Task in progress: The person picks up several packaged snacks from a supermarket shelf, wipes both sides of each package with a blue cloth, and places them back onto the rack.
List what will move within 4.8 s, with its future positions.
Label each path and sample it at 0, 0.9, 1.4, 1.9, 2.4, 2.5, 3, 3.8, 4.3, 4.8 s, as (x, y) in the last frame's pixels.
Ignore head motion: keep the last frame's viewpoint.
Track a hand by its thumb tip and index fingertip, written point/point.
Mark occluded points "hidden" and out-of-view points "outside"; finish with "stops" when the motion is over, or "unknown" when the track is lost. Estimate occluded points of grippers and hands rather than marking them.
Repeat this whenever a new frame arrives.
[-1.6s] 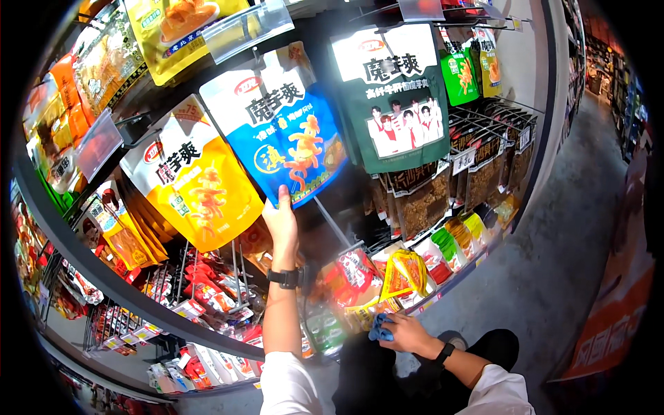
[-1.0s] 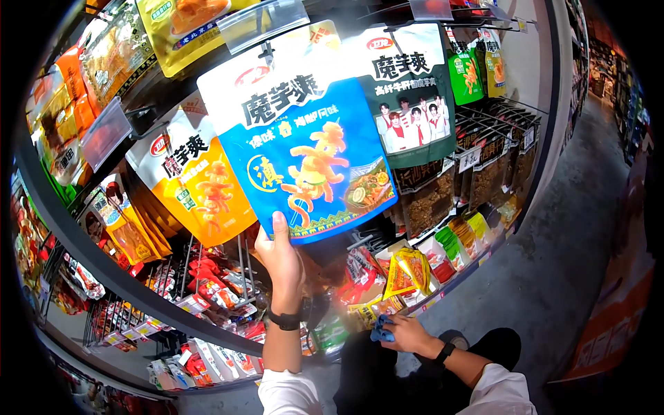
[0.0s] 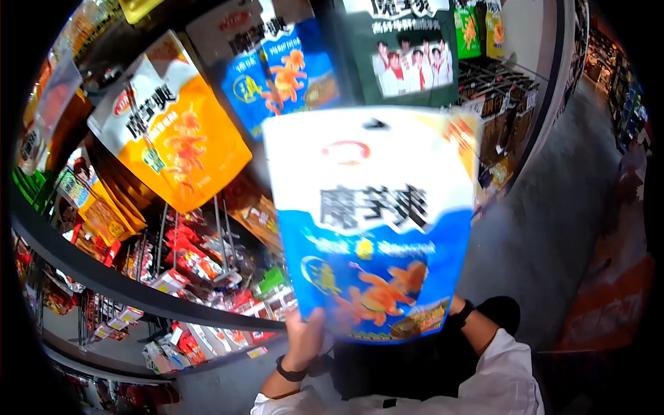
blue and white konjac snack pouch: (371, 228) (363, 302) (357, 319) (361, 319) (368, 325) (371, 325) (365, 333) (356, 328) (354, 331) (352, 331)
blue cloth: hidden (408, 269) (366, 316) (364, 314) (363, 316) (354, 308) (369, 322) (354, 337) (367, 324) (366, 310)
left hand: (319, 308)/(324, 295) (341, 345)/(349, 346) (351, 359)/(356, 356) (348, 326)/(350, 326) (361, 340)/(360, 335) (365, 338)/(365, 335) (353, 341)/(354, 339) (343, 336)/(345, 332) (339, 335)/(342, 331) (335, 336)/(339, 331)
right hand: (406, 278)/(410, 267) (406, 267)/(409, 260) (368, 342)/(366, 327) (369, 343)/(358, 324) (368, 336)/(359, 319) (362, 329)/(352, 311) (370, 341)/(364, 325) (367, 354)/(349, 342) (368, 343)/(365, 325) (367, 331)/(364, 315)

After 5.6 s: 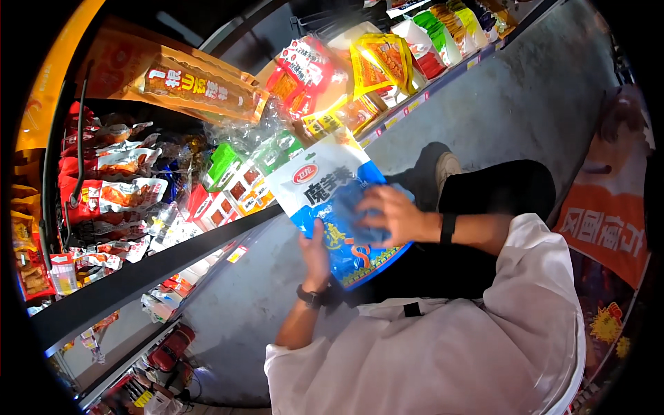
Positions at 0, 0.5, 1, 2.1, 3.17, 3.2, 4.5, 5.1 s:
blue and white konjac snack pouch: (338, 205) (338, 206) (338, 196) (348, 170) (323, 190) (323, 191) (349, 204) (360, 205)
blue cloth: (358, 211) (331, 201) (347, 231) (406, 151) (356, 196) (356, 200) (366, 178) (362, 186)
left hand: (318, 220)/(320, 211) (319, 222)/(321, 212) (327, 219)/(325, 208) (326, 182)/(315, 167) (345, 207)/(343, 184) (346, 207)/(343, 183) (352, 218)/(351, 190) (356, 216)/(352, 184)
right hand: (372, 237)/(361, 216) (354, 229)/(337, 210) (364, 247)/(345, 241) (403, 137)/(373, 140) (366, 234)/(350, 201) (367, 245)/(348, 215) (365, 208)/(352, 168) (364, 220)/(349, 190)

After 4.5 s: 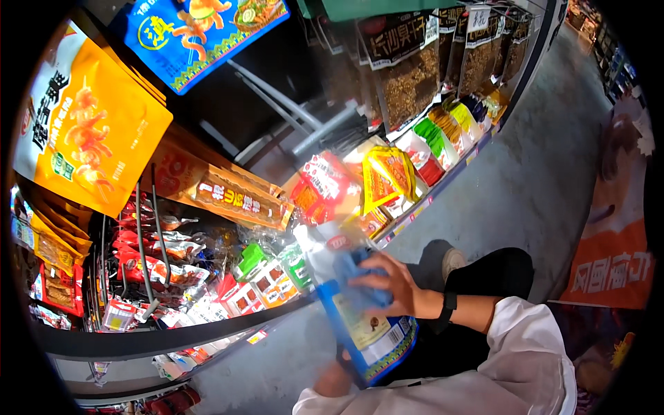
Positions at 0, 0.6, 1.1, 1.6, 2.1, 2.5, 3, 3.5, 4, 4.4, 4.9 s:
blue and white konjac snack pouch: (358, 303) (368, 303) (334, 285) (347, 291) (332, 282) (353, 283) (380, 277) (397, 177) (305, 12) outside outside
blue cloth: (365, 285) (361, 292) (365, 303) (370, 283) (370, 303) (377, 279) (473, 259) (553, 118) outside outside outside
left hand: (359, 314)/(361, 291) (362, 312)/(362, 286) (350, 310)/(352, 282) (328, 295)/(337, 271) (372, 297)/(338, 279) (370, 296)/(338, 266) (326, 306)/(279, 265) (185, 160)/(137, 75) unknown
right hand: (365, 308)/(354, 279) (362, 317)/(350, 296) (370, 336)/(356, 318) (368, 298)/(366, 282) (362, 334)/(351, 295) (364, 298)/(361, 279) (427, 296)/(418, 271) (506, 163)/(425, 110) outside unknown

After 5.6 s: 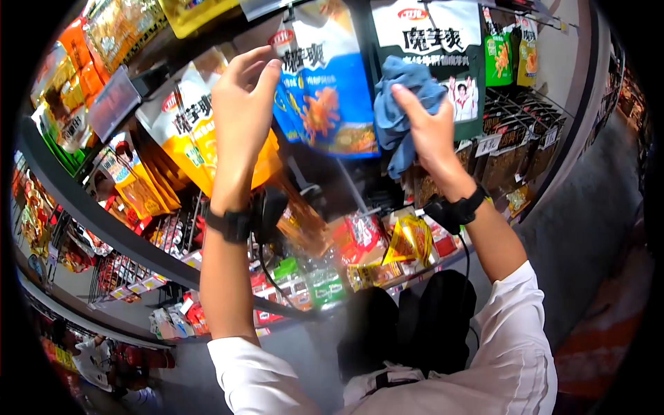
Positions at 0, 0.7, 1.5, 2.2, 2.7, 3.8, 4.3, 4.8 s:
blue cloth: (405, 107) (450, 306) (483, 254) hidden (623, 107) (607, 121) hidden hidden
left hand: (279, 61)/(271, 50) (405, 322)/(414, 302) (446, 287)/(435, 255) outside outside outside outside outside/(561, 57)
right hand: (398, 88)/(396, 85) (445, 313)/(450, 294) (474, 267)/(473, 227) unknown

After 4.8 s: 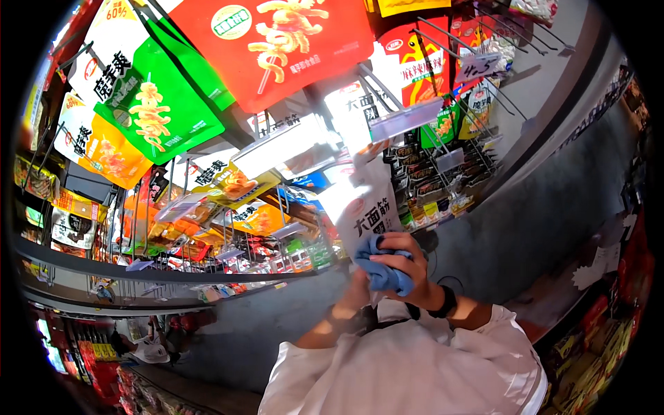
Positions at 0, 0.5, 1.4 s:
blue cloth: (382, 266) (397, 252) (379, 249)
white spicy gluten strip pouch: (368, 223) (373, 233) (364, 238)
left hand: (360, 264)/(386, 248) (352, 252)/(383, 239) (355, 262)/(378, 247)
right hand: (370, 279)/(375, 255) (389, 275)/(394, 244) (370, 260)/(373, 240)

